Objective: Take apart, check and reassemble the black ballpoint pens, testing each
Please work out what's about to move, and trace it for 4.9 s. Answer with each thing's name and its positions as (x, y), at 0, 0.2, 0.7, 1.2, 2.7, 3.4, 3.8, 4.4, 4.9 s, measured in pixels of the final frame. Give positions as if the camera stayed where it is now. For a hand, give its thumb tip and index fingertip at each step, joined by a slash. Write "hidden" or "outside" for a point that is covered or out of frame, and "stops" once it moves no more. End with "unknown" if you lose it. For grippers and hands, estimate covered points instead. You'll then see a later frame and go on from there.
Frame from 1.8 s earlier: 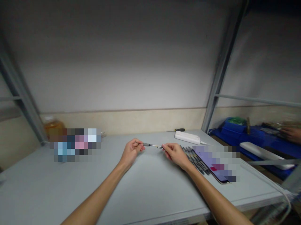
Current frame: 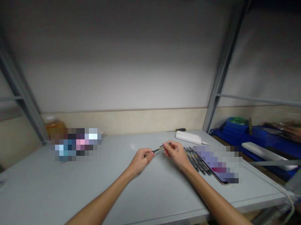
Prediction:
black ballpoint pen: (158, 149) (158, 149) (163, 148) (164, 147) (167, 142) (166, 151) (170, 152) hidden hidden
bunch of black pens: (198, 161) (198, 161) (198, 161) (198, 161) (198, 161) (198, 161) (195, 161) (191, 159) (179, 159)
left hand: (156, 152)/(155, 158) (154, 151)/(154, 158) (153, 147)/(155, 151) (142, 144)/(142, 151) (140, 144)/(140, 151) (142, 145)/(141, 152) stops
right hand: (162, 143)/(164, 149) (163, 141)/(164, 150) (167, 128)/(163, 135) (167, 125)/(169, 133) (171, 123)/(172, 130) (168, 151)/(167, 148) (168, 152)/(177, 142) (169, 152)/(177, 143) (170, 154)/(174, 147)

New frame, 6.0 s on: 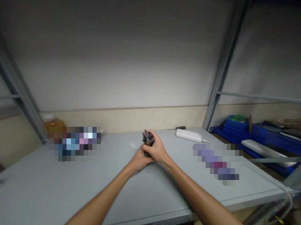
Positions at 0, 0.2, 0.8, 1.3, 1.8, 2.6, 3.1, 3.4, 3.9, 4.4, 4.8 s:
bunch of black pens: (149, 143) (150, 144) (151, 144) (149, 145) (148, 144) (148, 145) (148, 145) (143, 149) (128, 156) (116, 163) (113, 164)
left hand: (158, 159)/(158, 146) (158, 159)/(158, 145) (158, 157)/(157, 141) (156, 155)/(155, 139) (155, 154)/(155, 147) (155, 154)/(155, 140) (153, 151)/(149, 145) (143, 152)/(141, 151) (129, 156)/(128, 151) (129, 157)/(119, 156) (121, 161)/(120, 153)
right hand: (145, 146)/(144, 134) (144, 146)/(147, 131) (141, 144)/(147, 129) (140, 145)/(144, 134) (142, 143)/(143, 134) (141, 143)/(143, 135) (146, 137)/(148, 137) (141, 141)/(143, 139) (142, 144)/(145, 139) (137, 159)/(134, 149) (134, 163)/(129, 159)

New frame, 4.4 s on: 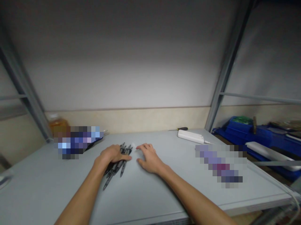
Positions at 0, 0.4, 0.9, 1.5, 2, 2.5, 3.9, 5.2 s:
bunch of black pens: (118, 163) (115, 164) (114, 165) (120, 158) (119, 138) (119, 139) (106, 161) (106, 161)
left hand: (131, 158)/(120, 156) (123, 161)/(122, 153) (126, 163)/(125, 144) (122, 158)/(124, 151) (123, 134)/(123, 132) (126, 137)/(124, 135) (111, 165)/(114, 145) (108, 166)/(114, 144)
right hand: (138, 159)/(136, 149) (135, 164)/(130, 159) (135, 164)/(133, 162) stops

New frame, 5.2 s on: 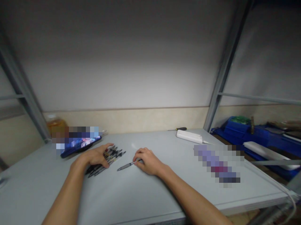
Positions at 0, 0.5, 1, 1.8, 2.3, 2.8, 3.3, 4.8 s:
black ballpoint pen: (129, 164) (146, 149) (155, 156) (153, 156) (156, 153) (152, 154) (153, 154) (154, 149)
left hand: (107, 166)/(113, 144) (143, 154)/(148, 144) (150, 154)/(151, 155) (146, 157)/(148, 158) (150, 152)/(152, 152) (148, 152)/(148, 156) (150, 159)/(151, 158) (147, 148)/(147, 153)
right hand: (135, 163)/(134, 162) (150, 148)/(149, 151) (154, 159)/(158, 163) (155, 150)/(157, 155) (154, 157)/(159, 160) (153, 149)/(155, 154) (153, 149)/(156, 152) (157, 150)/(159, 150)

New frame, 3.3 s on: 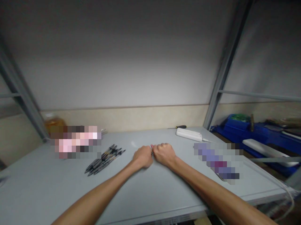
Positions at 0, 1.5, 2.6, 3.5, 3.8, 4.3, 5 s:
black ballpoint pen: (152, 153) (153, 147) (152, 146) (152, 144) (150, 141) (150, 141) (153, 144)
left hand: (150, 157)/(151, 156) (147, 146)/(147, 151) (142, 141)/(140, 154) (142, 141)/(140, 150) (138, 139)/(137, 148) (137, 139)/(137, 148) (144, 142)/(142, 151)
right hand: (152, 147)/(156, 150) (157, 148)/(158, 149) (164, 145)/(163, 145) (166, 143)/(166, 141) (170, 138)/(170, 136) (170, 139)/(170, 137) (164, 143)/(164, 142)

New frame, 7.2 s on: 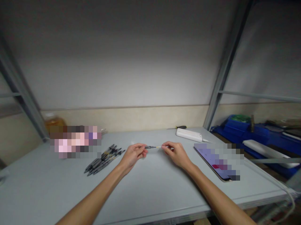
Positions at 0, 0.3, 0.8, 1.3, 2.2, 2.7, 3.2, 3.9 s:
black ballpoint pen: (155, 148) (154, 149) (154, 147) (154, 148) (164, 145) (172, 144) (172, 144) (176, 148)
left hand: (147, 146)/(146, 147) (147, 149)/(148, 148) (146, 146)/(145, 148) (146, 147)/(146, 148) (154, 152)/(153, 151) (146, 150)/(147, 153) (147, 153)/(148, 157) (146, 153)/(148, 157)
right hand: (162, 146)/(161, 149) (162, 146)/(166, 156) (162, 147)/(160, 149) (162, 147)/(164, 153) (170, 127)/(166, 130) (172, 124)/(173, 130) (172, 125)/(173, 130) (170, 134)/(166, 134)

